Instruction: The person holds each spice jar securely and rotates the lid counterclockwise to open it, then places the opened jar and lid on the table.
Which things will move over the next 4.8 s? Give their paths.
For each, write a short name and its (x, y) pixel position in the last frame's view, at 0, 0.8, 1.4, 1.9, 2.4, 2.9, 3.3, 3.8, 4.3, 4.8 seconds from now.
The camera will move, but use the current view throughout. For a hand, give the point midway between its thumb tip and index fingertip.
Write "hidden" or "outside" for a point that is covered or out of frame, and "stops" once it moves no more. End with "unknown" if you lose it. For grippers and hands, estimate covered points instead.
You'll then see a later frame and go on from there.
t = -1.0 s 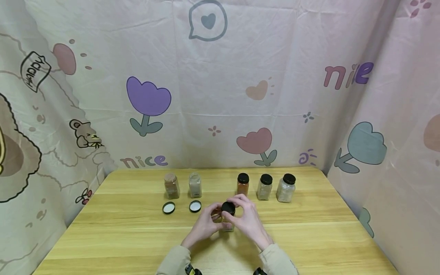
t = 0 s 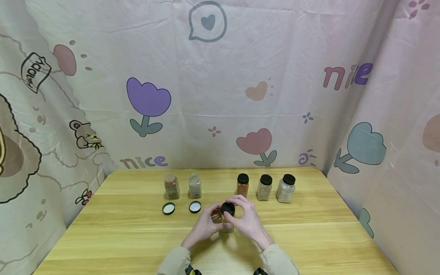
glass jar of yellow spice: (228, 221) (228, 221) (228, 221) (228, 221) (227, 220) (227, 220) (227, 220) (227, 218) (225, 214) (224, 210)
black jar lid with white liner: (228, 209) (228, 209) (228, 209) (228, 208) (229, 208) (229, 206) (230, 204) (232, 199) (234, 198) (235, 197)
left hand: (226, 220) (226, 220) (225, 220) (226, 220) (226, 220) (226, 220) (225, 218) (224, 217) (222, 215) (221, 210)
right hand: (220, 210) (220, 210) (220, 210) (220, 210) (221, 210) (221, 208) (223, 206) (226, 199) (229, 196) (231, 195)

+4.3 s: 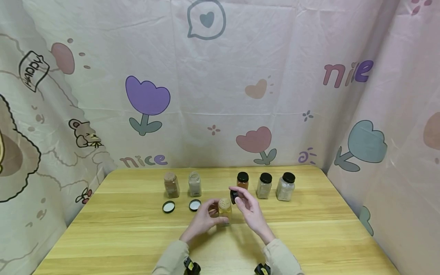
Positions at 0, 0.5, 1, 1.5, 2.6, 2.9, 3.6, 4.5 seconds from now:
glass jar of yellow spice: (225, 212) (223, 208) (221, 202) (220, 194) (219, 186) stops
black jar lid with white liner: (234, 197) (235, 196) (233, 199) (231, 202) (227, 206) (225, 206) (222, 205) (215, 205)
left hand: (222, 213) (220, 209) (218, 201) (215, 193) (215, 185) (213, 183) (204, 185) (201, 188)
right hand: (229, 195) (231, 193) (229, 200) (228, 203) (222, 206) (221, 207) (217, 206) (213, 206)

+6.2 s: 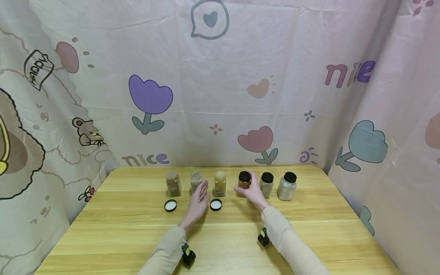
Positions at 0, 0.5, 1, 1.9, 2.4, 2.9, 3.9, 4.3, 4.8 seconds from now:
jar of red spice with black lid: (244, 184) (243, 185) (242, 192) (233, 210) (228, 214) stops
black lid of red spice jar: (245, 176) (245, 177) (243, 184) (233, 202) (228, 205) stops
left hand: (203, 188) (203, 189) (205, 192) (220, 197) (228, 208) stops
right hand: (236, 180) (237, 182) (234, 192) (224, 213) (219, 219) stops

